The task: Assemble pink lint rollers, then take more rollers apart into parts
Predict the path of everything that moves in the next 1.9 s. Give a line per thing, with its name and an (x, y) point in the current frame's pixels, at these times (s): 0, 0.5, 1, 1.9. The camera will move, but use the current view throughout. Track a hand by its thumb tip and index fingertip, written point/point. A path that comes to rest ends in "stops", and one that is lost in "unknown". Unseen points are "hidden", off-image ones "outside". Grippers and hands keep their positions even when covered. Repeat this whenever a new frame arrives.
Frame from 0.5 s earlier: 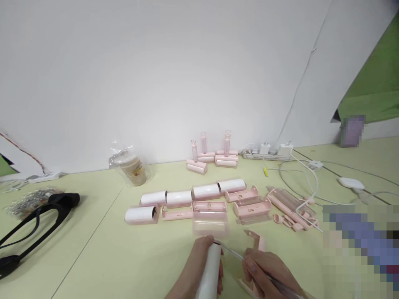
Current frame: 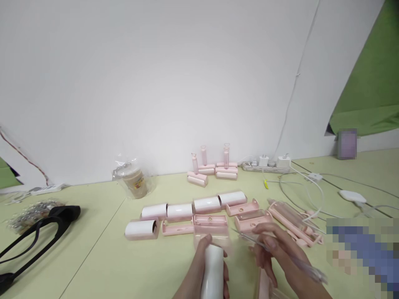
white lint roll: (213, 272) (220, 223) (216, 223) (211, 218)
thin metal tool: (284, 256) (226, 206) (223, 211) (222, 195)
left hand: (211, 233)/(224, 253) (231, 230)/(229, 210) (224, 229)/(218, 209) (221, 218)/(209, 205)
right hand: (262, 233)/(257, 247) (213, 199)/(207, 193) (209, 207)/(206, 204) (216, 190)/(221, 195)

